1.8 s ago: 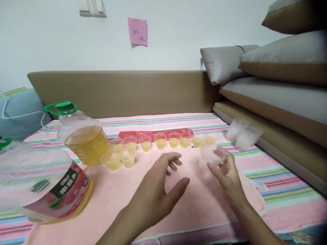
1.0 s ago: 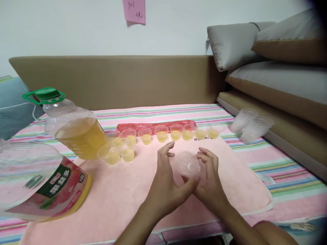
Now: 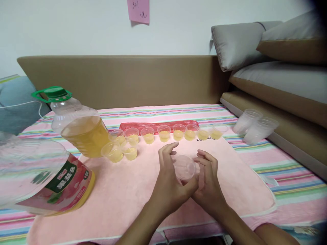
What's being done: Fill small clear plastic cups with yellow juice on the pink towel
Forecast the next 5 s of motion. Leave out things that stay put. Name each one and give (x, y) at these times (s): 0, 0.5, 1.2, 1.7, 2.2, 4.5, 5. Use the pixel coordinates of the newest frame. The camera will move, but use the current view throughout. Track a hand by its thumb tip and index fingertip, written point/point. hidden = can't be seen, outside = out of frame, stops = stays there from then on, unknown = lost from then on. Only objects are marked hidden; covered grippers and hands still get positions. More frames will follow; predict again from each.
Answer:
small clear plastic cup: (184, 168) (183, 168) (182, 169) (182, 168) (177, 166) (171, 166) (170, 169)
small clear plastic cup: (188, 169) (187, 169) (187, 170) (188, 169) (191, 168) (277, 150) (276, 151)
left hand: (192, 177)/(179, 145) (190, 175)/(177, 144) (191, 179)/(178, 147) (189, 178)/(177, 146) (187, 173)/(174, 142) (179, 166)/(173, 147) (204, 195)/(199, 202)
right hand: (191, 177)/(194, 161) (188, 177)/(192, 162) (186, 179)/(192, 163) (186, 178)/(192, 163) (186, 174)/(193, 161) (263, 151)/(293, 157) unknown

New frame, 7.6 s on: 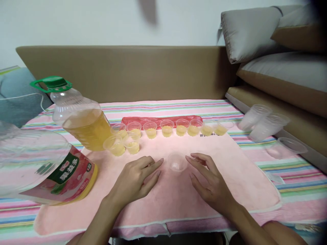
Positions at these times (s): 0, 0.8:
left hand: (157, 172)/(165, 162) (171, 171)/(158, 144)
right hand: (194, 172)/(186, 160) (178, 170)/(184, 145)

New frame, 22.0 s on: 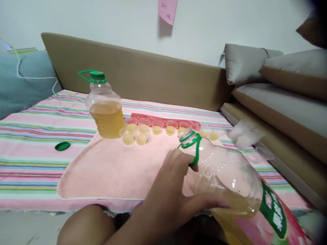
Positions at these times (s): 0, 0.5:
large juice bottle with pink label: (240, 194) (149, 177)
left hand: (231, 207)/(199, 171) (141, 141)/(107, 115)

